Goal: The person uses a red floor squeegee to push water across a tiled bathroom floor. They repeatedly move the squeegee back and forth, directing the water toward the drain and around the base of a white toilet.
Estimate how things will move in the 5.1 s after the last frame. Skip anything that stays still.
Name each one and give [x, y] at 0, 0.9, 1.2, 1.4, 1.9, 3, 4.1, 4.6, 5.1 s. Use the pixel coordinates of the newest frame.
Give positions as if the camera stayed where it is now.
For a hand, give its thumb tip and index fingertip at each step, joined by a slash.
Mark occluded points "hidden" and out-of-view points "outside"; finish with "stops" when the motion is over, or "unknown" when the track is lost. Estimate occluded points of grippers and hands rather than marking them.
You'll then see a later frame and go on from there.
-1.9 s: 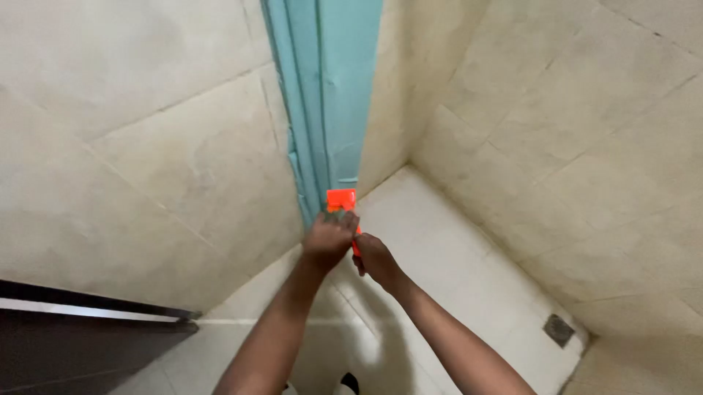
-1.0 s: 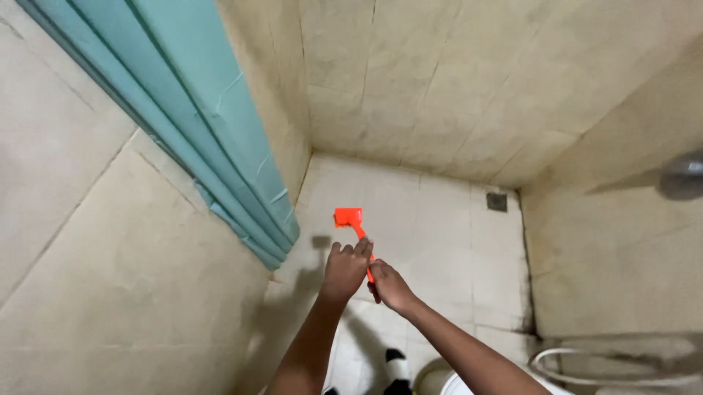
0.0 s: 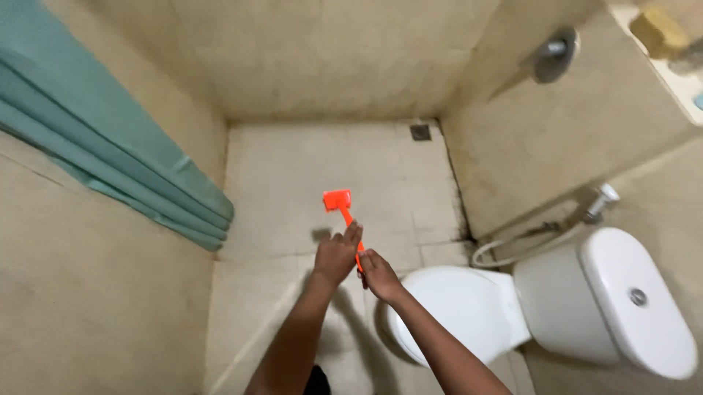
red long-handled floor squeegee: [348, 218] [399, 291] [378, 283] [368, 271] [373, 271] [366, 272] [377, 267] [375, 266] [369, 267]
left hand: [351, 251]/[356, 228] [399, 320]/[405, 299] [386, 318]/[391, 298] [374, 304]/[380, 288] [370, 302]/[381, 286] [354, 293]/[364, 279] [360, 304]/[371, 288] [357, 300]/[367, 286] [353, 300]/[363, 285]
right hand: [362, 252]/[359, 266] [415, 329]/[413, 332] [393, 321]/[391, 329] [383, 311]/[382, 318] [376, 302]/[373, 305] [367, 299]/[362, 306] [378, 284]/[372, 288] [377, 283]/[372, 290] [366, 290]/[362, 298]

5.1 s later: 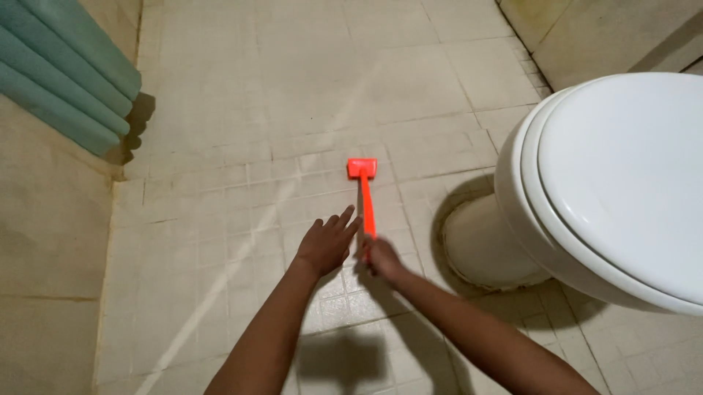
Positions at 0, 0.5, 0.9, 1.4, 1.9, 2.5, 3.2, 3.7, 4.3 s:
red long-handled floor squeegee: [366, 197] [364, 210] [369, 200] [367, 195] [367, 199] [356, 198] [355, 195] [350, 209] [341, 204]
right hand: [368, 236]/[363, 252] [362, 257]/[354, 273] [375, 244]/[369, 261] [375, 233]/[370, 248] [372, 234]/[367, 251] [368, 232]/[364, 248] [372, 227]/[366, 247] [366, 253]/[358, 265] [357, 251]/[351, 264]

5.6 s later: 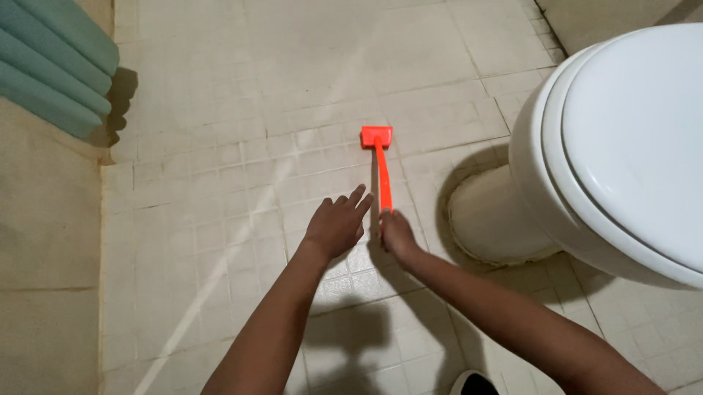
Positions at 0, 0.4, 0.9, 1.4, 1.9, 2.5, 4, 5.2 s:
red long-handled floor squeegee: [383, 169] [380, 170] [374, 169] [349, 185] [326, 197] [318, 197] [361, 172] [379, 173]
left hand: [355, 226]/[367, 196] [345, 234]/[359, 202] [346, 235]/[361, 204] [330, 244]/[348, 208] [318, 240]/[331, 203] [315, 241]/[326, 203] [338, 234]/[350, 200] [351, 243]/[365, 204]
right hand: [386, 209]/[380, 223] [389, 212]/[383, 221] [385, 204]/[379, 216] [360, 229]/[356, 243] [340, 249]/[335, 265] [334, 255]/[329, 276] [370, 208]/[361, 223] [381, 208]/[370, 222]

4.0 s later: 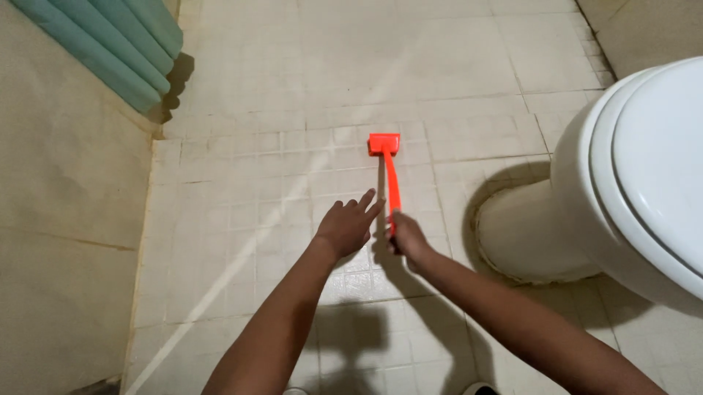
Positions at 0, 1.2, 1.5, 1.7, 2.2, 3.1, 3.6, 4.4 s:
red long-handled floor squeegee: [392, 174] [410, 177] [389, 191] [383, 185] [372, 185] [346, 194] [350, 175] [366, 177]
left hand: [363, 232]/[379, 200] [374, 242]/[393, 206] [377, 241]/[386, 202] [380, 233]/[389, 203] [377, 237]/[383, 206] [347, 231]/[363, 209] [356, 233]/[369, 199] [358, 234]/[374, 202]
right hand: [397, 211]/[386, 225] [407, 212]/[395, 224] [382, 234]/[376, 250] [389, 227]/[386, 244] [385, 228]/[383, 247] [363, 250]/[358, 275] [377, 213]/[375, 235] [389, 226]/[381, 245]

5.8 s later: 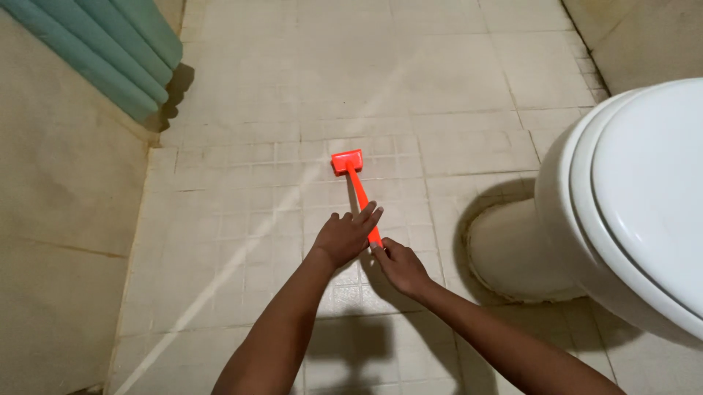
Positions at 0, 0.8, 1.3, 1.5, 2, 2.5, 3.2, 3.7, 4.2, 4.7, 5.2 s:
red long-handled floor squeegee: [359, 190] [335, 197] [335, 198] [339, 205] [336, 210] [340, 210] [360, 206] [376, 199] [382, 191] stops
left hand: [363, 242]/[375, 209] [352, 249]/[358, 212] [353, 240]/[356, 205] [341, 227]/[338, 190] [341, 232]/[341, 196] [342, 239]/[349, 199] [352, 238]/[361, 201] [354, 235]/[362, 200] stops
right hand: [373, 246]/[379, 259] [358, 264]/[349, 242] [359, 249]/[351, 234] [355, 245]/[347, 229] [357, 261]/[342, 239] [357, 257]/[339, 244] [371, 262]/[358, 247] [377, 248]/[367, 226] [382, 238]/[372, 217] [376, 240]/[369, 214] [384, 243]/[372, 220]

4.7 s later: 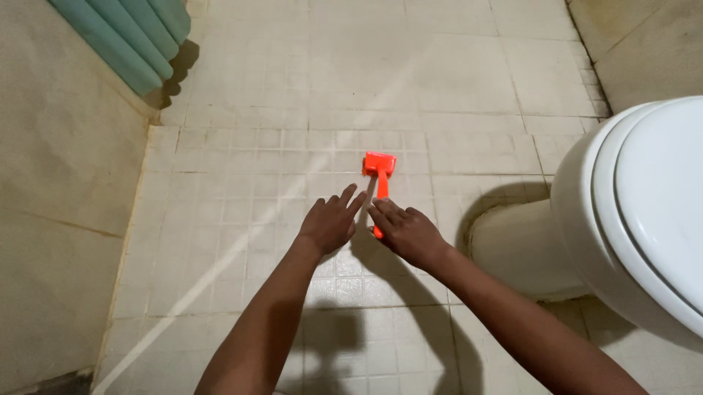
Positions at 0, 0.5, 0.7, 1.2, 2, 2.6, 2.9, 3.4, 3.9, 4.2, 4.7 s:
red long-handled floor squeegee: [382, 189] [383, 187] [377, 203] [391, 199] [415, 188] [398, 192] [383, 209] [359, 209] [348, 213] [343, 215] [342, 213]
left hand: [348, 223]/[361, 192] [350, 225]/[364, 193] [355, 230]/[367, 195] [356, 225]/[369, 193] [353, 230]/[361, 207] [348, 222]/[357, 198] [340, 227]/[350, 201] [334, 226]/[343, 198] [329, 225]/[337, 194] [328, 223]/[339, 192] [332, 232]/[341, 197]
right hand: [378, 234]/[373, 207] [384, 237]/[375, 214] [373, 256]/[363, 224] [385, 253]/[381, 227] [402, 239]/[401, 222] [396, 253]/[392, 238] [384, 269]/[377, 250] [363, 271]/[356, 247] [350, 274]/[345, 248] [344, 274]/[337, 242] [342, 270]/[335, 239]

